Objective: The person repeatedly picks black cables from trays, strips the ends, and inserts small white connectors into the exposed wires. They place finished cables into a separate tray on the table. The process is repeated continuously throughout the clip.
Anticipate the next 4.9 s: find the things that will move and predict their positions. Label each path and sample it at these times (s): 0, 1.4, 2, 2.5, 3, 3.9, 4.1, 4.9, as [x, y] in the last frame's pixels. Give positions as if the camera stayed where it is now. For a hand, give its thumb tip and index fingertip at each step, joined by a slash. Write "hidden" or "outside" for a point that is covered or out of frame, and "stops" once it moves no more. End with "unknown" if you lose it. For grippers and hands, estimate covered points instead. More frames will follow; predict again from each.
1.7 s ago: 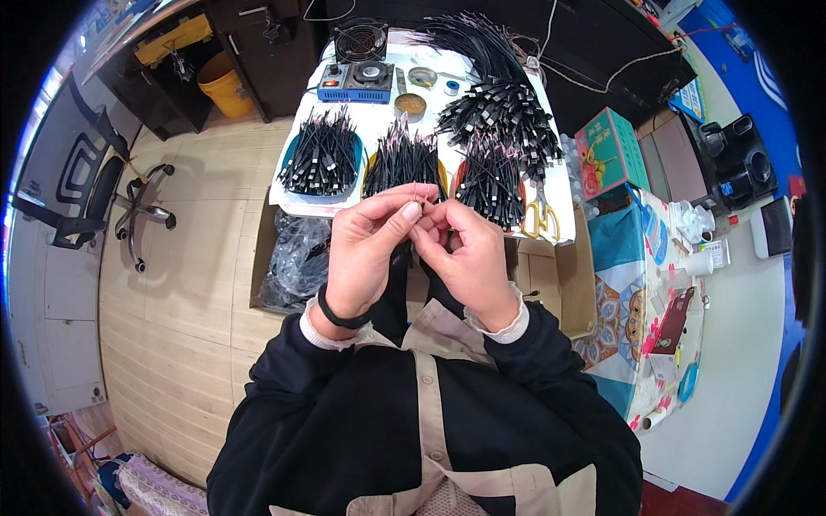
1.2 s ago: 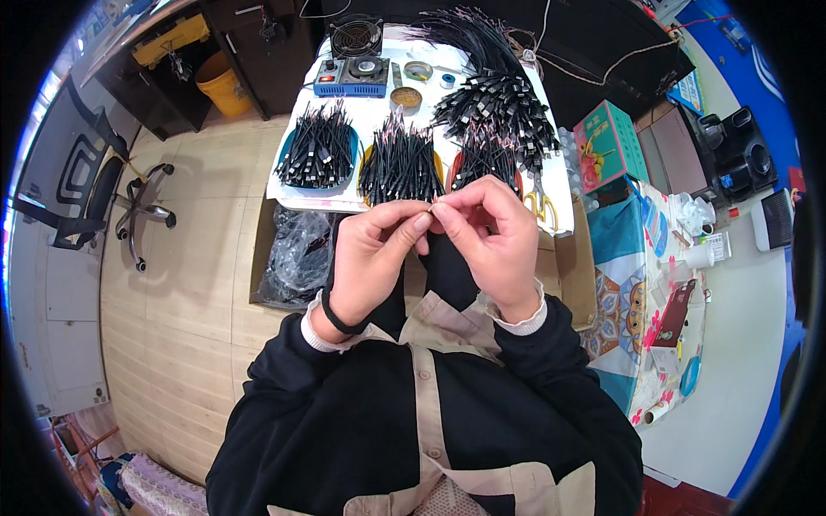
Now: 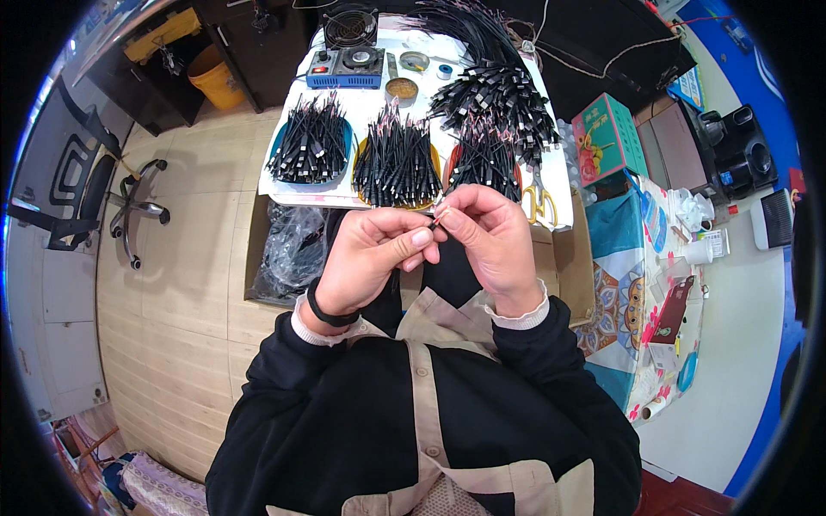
bunch of black cables: [434, 224] [410, 206] [404, 211] [424, 220] [432, 205] [398, 242] [397, 241] [402, 244]
short black cable: hidden [478, 132] [515, 155] [429, 214] [437, 203] hidden hidden hidden
left hand: [425, 233]/[440, 229] [404, 184]/[417, 175] [400, 182]/[413, 175] [421, 193]/[433, 180] [428, 208]/[433, 196] [391, 249]/[403, 253] [390, 248]/[403, 253] [397, 249]/[407, 255]
right hand: [449, 212]/[441, 208] [483, 127]/[485, 126] [521, 117]/[516, 117] [431, 220]/[436, 216] [449, 199]/[451, 192] [467, 198]/[466, 193] [492, 156]/[481, 145] [527, 145]/[526, 142]

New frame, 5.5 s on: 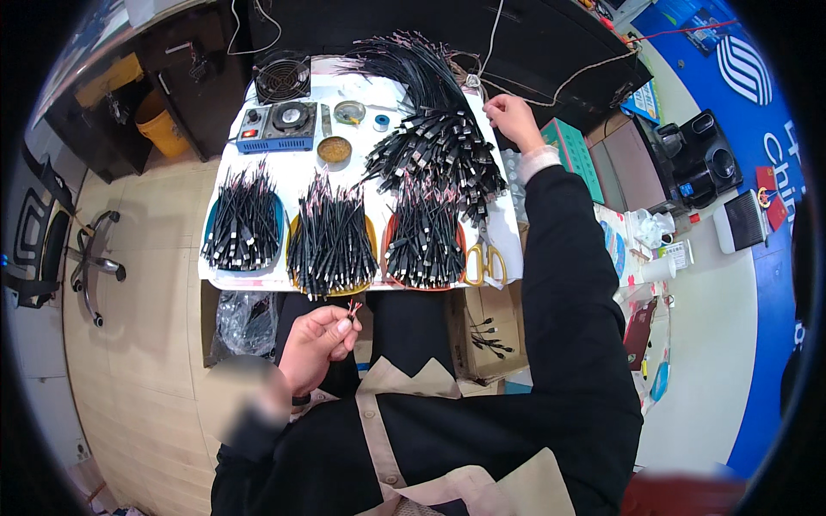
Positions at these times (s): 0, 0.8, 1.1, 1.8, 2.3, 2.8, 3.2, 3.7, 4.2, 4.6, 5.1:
bunch of black cables: [351, 316] [329, 325] [343, 298] [340, 385] [370, 331] [372, 346] [376, 353] [382, 365] [382, 356] [378, 354] [382, 365]
long black USB cable: [492, 132] [490, 129] [393, 268] [352, 326] [373, 327] hidden hidden hidden hidden hidden hidden
left hand: [348, 323]/[357, 327] [329, 304]/[345, 311] [328, 247]/[353, 257] [331, 364]/[347, 370] [357, 334]/[377, 329] [362, 348]/[378, 347] [368, 355]/[384, 353] [374, 370]/[390, 372] [373, 358]/[387, 354] [368, 359]/[383, 357] [374, 368]/[388, 368]
right hand: [483, 111]/[486, 114] [493, 85]/[498, 93] [421, 267]/[432, 264] [387, 308]/[371, 298] [386, 325]/[386, 315] [388, 339]/[383, 326] [396, 341]/[383, 340] [391, 350]/[384, 344] [384, 340]/[375, 310] [394, 349]/[387, 331] [394, 365]/[393, 350]

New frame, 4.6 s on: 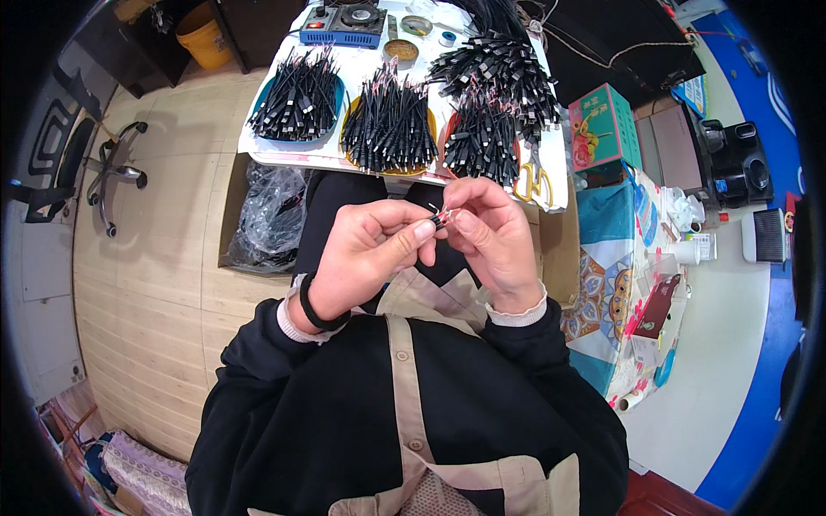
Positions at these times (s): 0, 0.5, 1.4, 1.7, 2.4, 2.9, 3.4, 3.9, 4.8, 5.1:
bunch of black cables: [438, 223] [442, 233] [440, 221] [440, 231] [434, 256] [441, 246] [441, 246] [434, 257] [405, 267] [409, 273]
left hand: [426, 227]/[440, 230] [432, 236]/[446, 241] [433, 230]/[445, 233] [433, 240]/[442, 242] [425, 262]/[435, 267] [414, 267]/[438, 241] [433, 260]/[438, 243] [430, 261]/[431, 250] [390, 266]/[405, 267] [394, 271]/[408, 271]
right hand: [457, 217]/[451, 200] [457, 231]/[457, 217] [478, 190]/[453, 194] [443, 219]/[462, 236] [452, 266]/[455, 245] [455, 241]/[446, 250] [453, 247]/[461, 248] [447, 263]/[457, 244] [466, 238]/[474, 225] [435, 289]/[438, 255]

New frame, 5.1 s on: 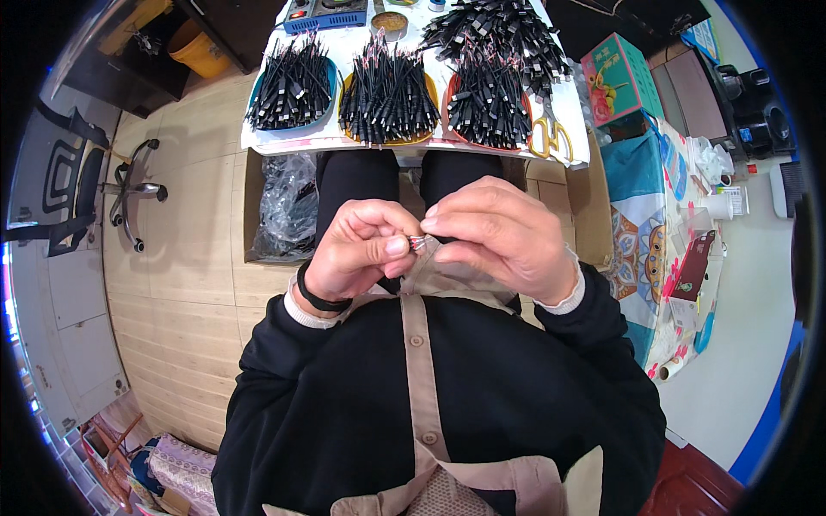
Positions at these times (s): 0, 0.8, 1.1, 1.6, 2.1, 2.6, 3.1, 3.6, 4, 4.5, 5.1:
bunch of black cables: [413, 243] [421, 241] [433, 245] [433, 253] [424, 204] outside [389, 23] [388, 21] outside [322, 3] [324, 6]
left hand: [397, 242]/[413, 241] [412, 245]/[424, 238] [422, 245]/[427, 237] [424, 249]/[447, 247] [417, 208]/[433, 197] outside [387, 23]/[385, 21] [389, 23]/[387, 21] [351, 0]/outside [318, 3]/[316, 2] [317, 1]/outside
right hand: [443, 257]/[439, 220] [439, 245]/[443, 228] [451, 245]/[444, 245] [445, 248]/[455, 235] [437, 203]/[442, 194] [395, 248]/[395, 246] stops

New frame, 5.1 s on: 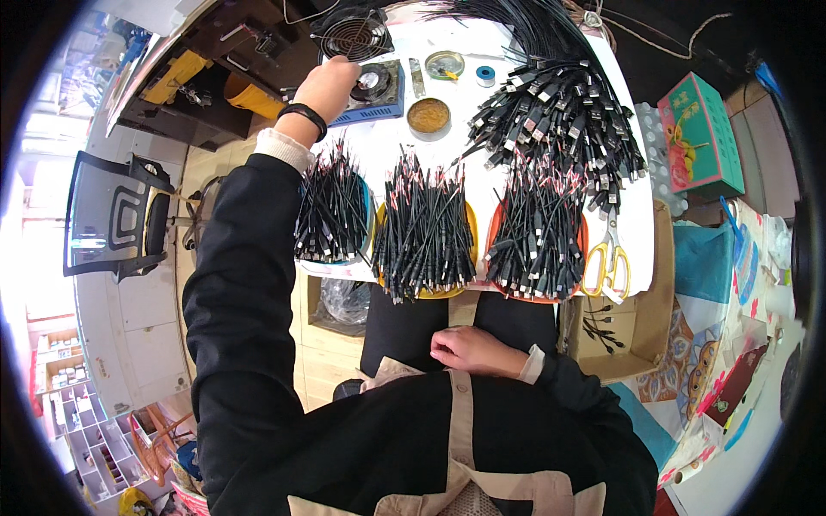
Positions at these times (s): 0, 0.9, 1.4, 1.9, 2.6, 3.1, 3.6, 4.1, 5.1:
bunch of black cables: [356, 85] [707, 448] [594, 304] [599, 323] hidden hidden hidden hidden hidden
bunch of black cables: hidden hidden hidden [315, 184] [324, 310] [354, 300] [415, 373] [432, 379] [419, 419]
short black cable: hidden hidden hidden hidden [446, 215] [438, 239] [420, 362] hidden hidden
left hand: [347, 81]/[350, 77] [423, 389]/[440, 323] [302, 245]/[300, 237] [314, 176]/[304, 178] [316, 276]/[326, 273] [350, 283]/[367, 282] [414, 342]/[434, 327] [424, 377]/[438, 371] [412, 409]/[425, 413]
right hand: [435, 355]/[441, 351] [673, 460]/[655, 444] [609, 260]/[605, 264] [611, 305]/[610, 308] [444, 206]/[463, 207] [431, 225]/[447, 227] [418, 369]/[440, 372] [443, 386]/[443, 372] [435, 422]/[435, 416]

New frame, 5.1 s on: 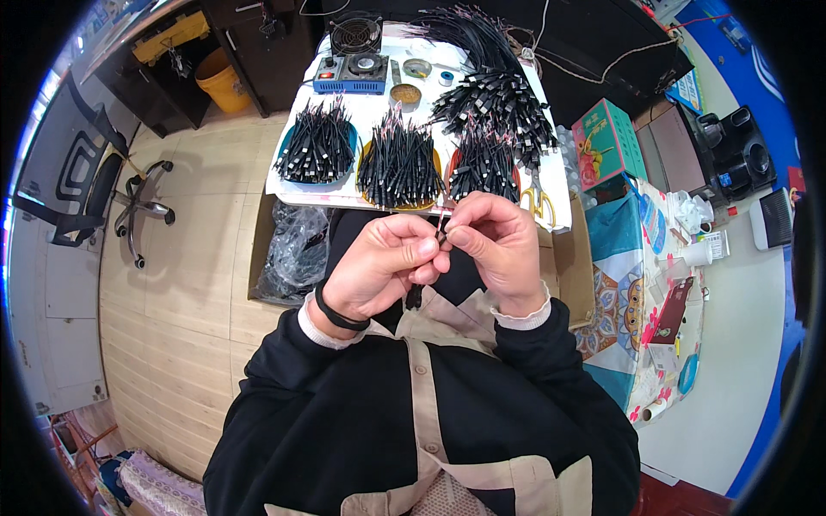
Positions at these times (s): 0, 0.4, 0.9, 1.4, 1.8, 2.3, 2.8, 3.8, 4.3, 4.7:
bunch of black cables: [436, 245] [429, 257] [437, 254] [446, 223] [445, 217] [438, 216] [447, 233] [446, 224] [429, 213] [420, 218]
short black cable: hidden hidden hidden hidden [486, 180] [449, 216] [453, 224] hidden hidden hidden
long black USB cable: hidden hidden hidden hidden hidden hidden hidden hidden [529, 94] [547, 88]
left hand: [427, 241]/[439, 244] [419, 255]/[433, 253] [428, 260]/[439, 253] [445, 227]/[452, 222] [445, 217]/[453, 216] [440, 194]/[456, 191] [445, 226]/[460, 220] [442, 229]/[451, 238] [424, 218]/[435, 227] [424, 195]/[436, 204]
right hand: [455, 235]/[453, 230] [449, 242]/[444, 237] [452, 238]/[447, 234] [490, 180]/[485, 182] [491, 169]/[500, 180] [447, 242]/[457, 245] [465, 217]/[467, 211] [515, 107]/[508, 110] [526, 91]/[537, 96] [543, 57]/[548, 64]

